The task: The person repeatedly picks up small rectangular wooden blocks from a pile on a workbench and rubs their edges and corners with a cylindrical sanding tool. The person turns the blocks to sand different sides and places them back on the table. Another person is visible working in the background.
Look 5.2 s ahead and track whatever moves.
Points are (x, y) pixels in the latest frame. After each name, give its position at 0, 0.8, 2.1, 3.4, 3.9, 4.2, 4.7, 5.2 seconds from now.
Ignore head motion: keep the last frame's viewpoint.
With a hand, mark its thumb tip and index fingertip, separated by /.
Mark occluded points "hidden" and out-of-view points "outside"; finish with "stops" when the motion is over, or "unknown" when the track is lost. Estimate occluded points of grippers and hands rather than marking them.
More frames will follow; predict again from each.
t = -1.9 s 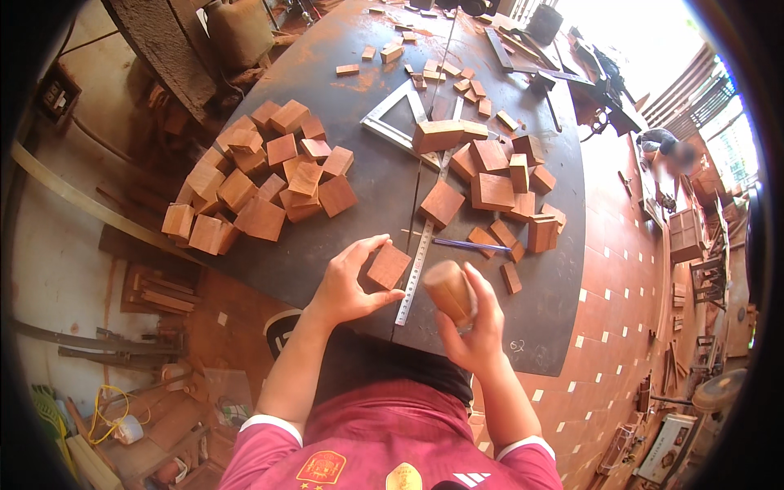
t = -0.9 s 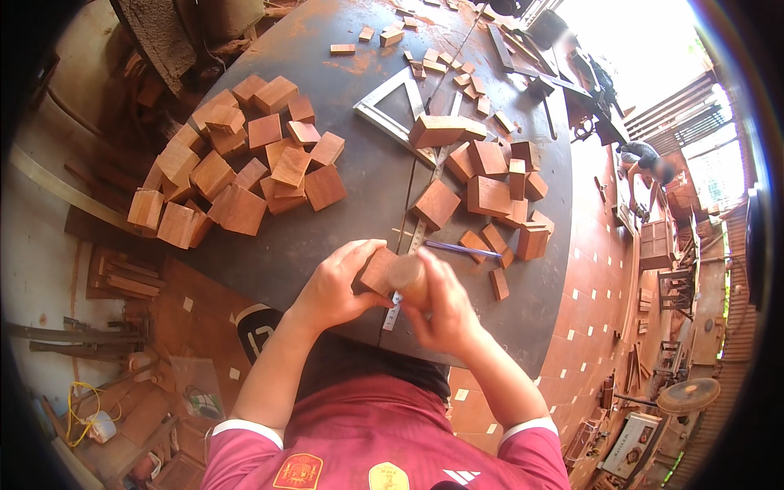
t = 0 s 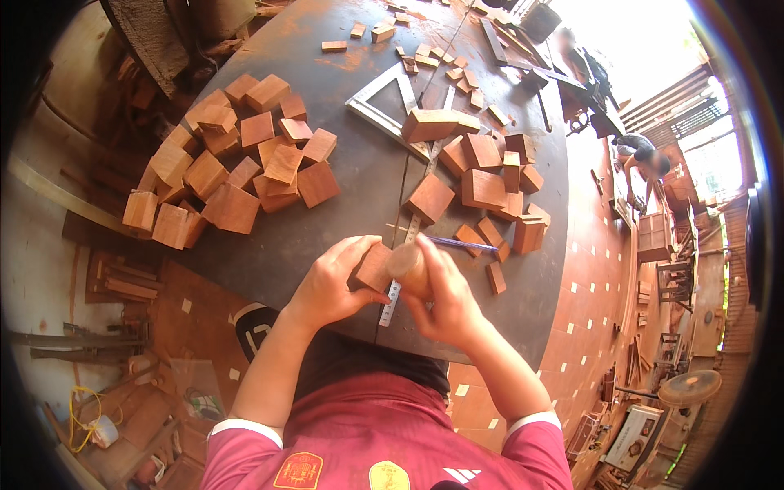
reddish-brown wooden cube block: (375, 268) hidden (378, 267) (379, 268) (342, 230) (336, 224) (333, 235) (355, 274)
cylindrical wooden tool: (410, 269) (409, 271) (398, 288) (464, 263) (494, 309) (496, 315) (491, 324) (450, 318)
right hand: (405, 297)/(416, 237) (408, 295)/(420, 236) (402, 308)/(409, 245) (448, 282)/(481, 227) (471, 322)/(514, 284) (472, 329)/(517, 292) (468, 336)/(513, 299) (434, 338)/(468, 289)

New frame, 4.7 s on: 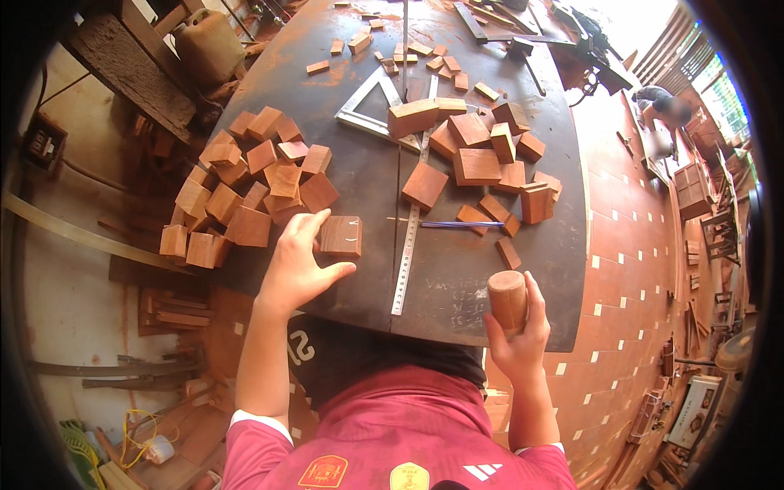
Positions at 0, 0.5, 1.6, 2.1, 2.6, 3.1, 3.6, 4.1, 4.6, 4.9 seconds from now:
reddish-brown wooden cube block: (341, 236) (365, 269) (371, 272) (368, 270) (375, 270) (371, 269) (377, 266) (371, 268) (378, 264) (369, 275)
cylindrical wooden tool: (508, 301) (459, 300) (398, 289) (396, 254) (388, 294) (386, 258) (386, 285) (386, 247) (363, 295) (367, 274)
left hand: (348, 264)/(326, 210) (367, 290)/(355, 245) (382, 295)/(362, 253) (383, 294)/(361, 251) (382, 293)/(362, 252) (382, 288)/(363, 249) stops
right hand: (487, 317)/(527, 272) (449, 322)/(472, 267) (401, 315)/(401, 251) (396, 281)/(400, 217) (398, 314)/(378, 265) (393, 284)/(384, 225) (383, 309)/(386, 251) (389, 274)/(380, 218) (380, 308)/(339, 279) (388, 286)/(345, 253)

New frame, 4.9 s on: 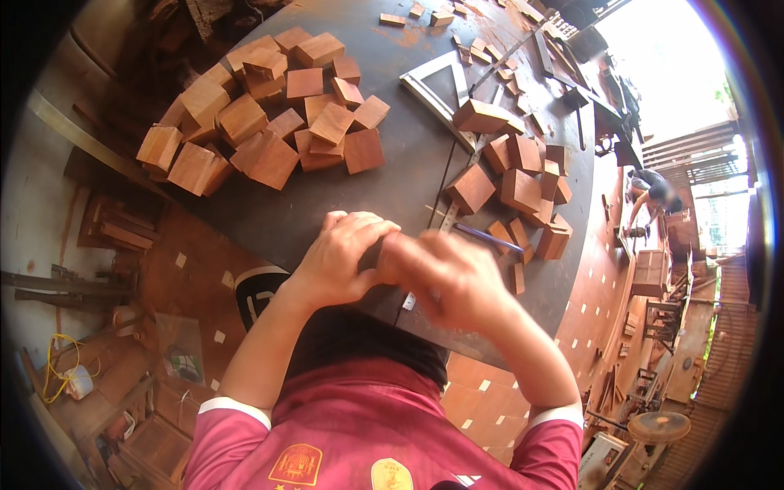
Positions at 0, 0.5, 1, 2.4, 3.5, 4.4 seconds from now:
cylindrical wooden tool: (399, 261) (399, 259) (397, 257) (434, 255) (426, 271) (436, 245)
left hand: (389, 274)/(391, 227) (385, 276)/(388, 210) (387, 272)/(385, 206) (393, 279)/(371, 242) (398, 291)/(396, 243) (401, 292)/(398, 244)
right hand: (412, 279)/(390, 233) (410, 282)/(387, 235) (411, 277)/(390, 232) (427, 277)/(444, 223) (431, 292)/(426, 240) (435, 287)/(429, 234)

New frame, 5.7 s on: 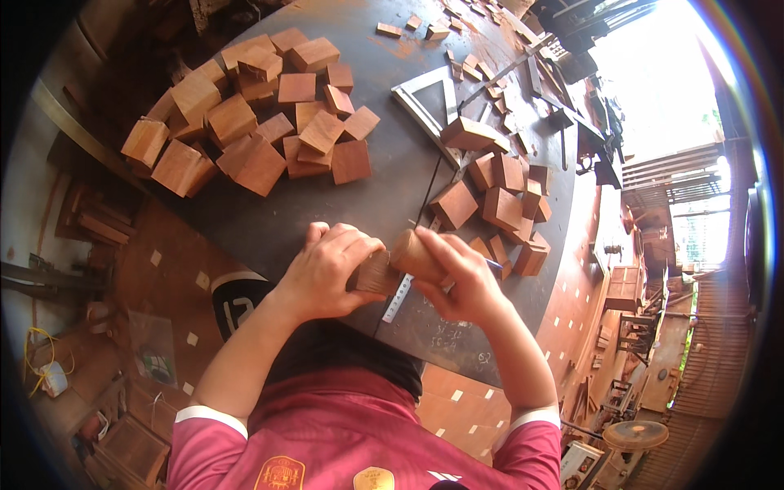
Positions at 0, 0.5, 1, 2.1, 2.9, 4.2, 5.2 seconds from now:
reddish-brown wooden cube block: (376, 274) (375, 273) (371, 267) (369, 271) (375, 270) (360, 233) (337, 230)
cylindrical wooden tool: (416, 257) (411, 265) (399, 270) (394, 260) (493, 301) (459, 359) (450, 354)
left hand: (374, 291)/(379, 249) (378, 293)/(381, 248) (381, 297)/(376, 245) (380, 291)/(373, 246) (372, 294)/(373, 245) (340, 259)/(369, 215) (349, 258)/(332, 188)
right hand: (414, 290)/(412, 238) (409, 297)/(407, 244) (406, 295)/(399, 242) (396, 290)/(381, 240) (476, 317)/(509, 279) (435, 370)/(477, 343) (426, 366)/(467, 336)

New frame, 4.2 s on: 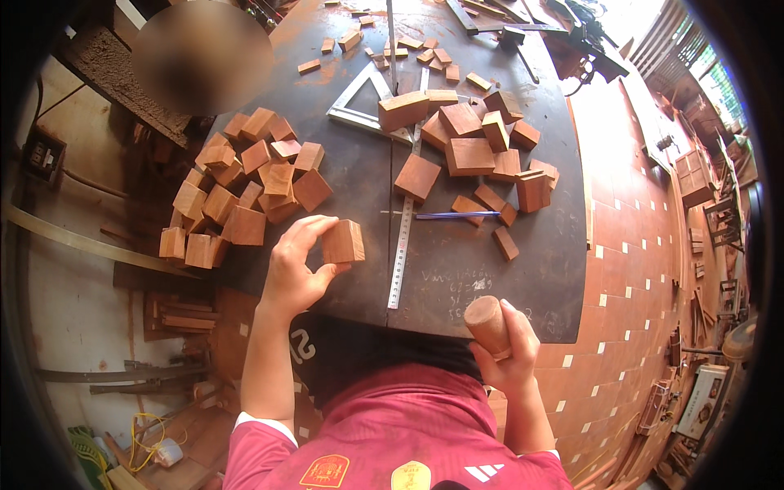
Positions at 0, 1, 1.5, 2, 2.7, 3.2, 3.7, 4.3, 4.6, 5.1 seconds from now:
reddish-brown wooden cube block: (343, 243) (327, 248) (348, 260) (356, 262) (357, 262) (351, 255) (353, 256) (351, 264) stops
cylindrical wooden tool: (489, 326) (471, 324) (389, 261) (373, 292) (371, 272) (365, 275) (356, 284) (488, 292) (481, 311) (477, 310)
left hand: (340, 270)/(340, 225) (348, 266)/(307, 218) (366, 286)/(341, 230) (351, 282)/(345, 233) (363, 287)/(345, 236) (357, 280)/(344, 232) (356, 279)/(342, 232) (368, 288)/(342, 234) (366, 288)/(339, 234) (363, 287)/(334, 233)
right hand: (470, 345)/(498, 304) (455, 343)/(478, 299) (388, 290)/(388, 235) (381, 315)/(363, 260) (381, 303)/(369, 250) (370, 294)/(368, 239) (366, 298)/(361, 246) (467, 306)/(504, 270) (471, 317)/(500, 297) (467, 318)/(494, 298)

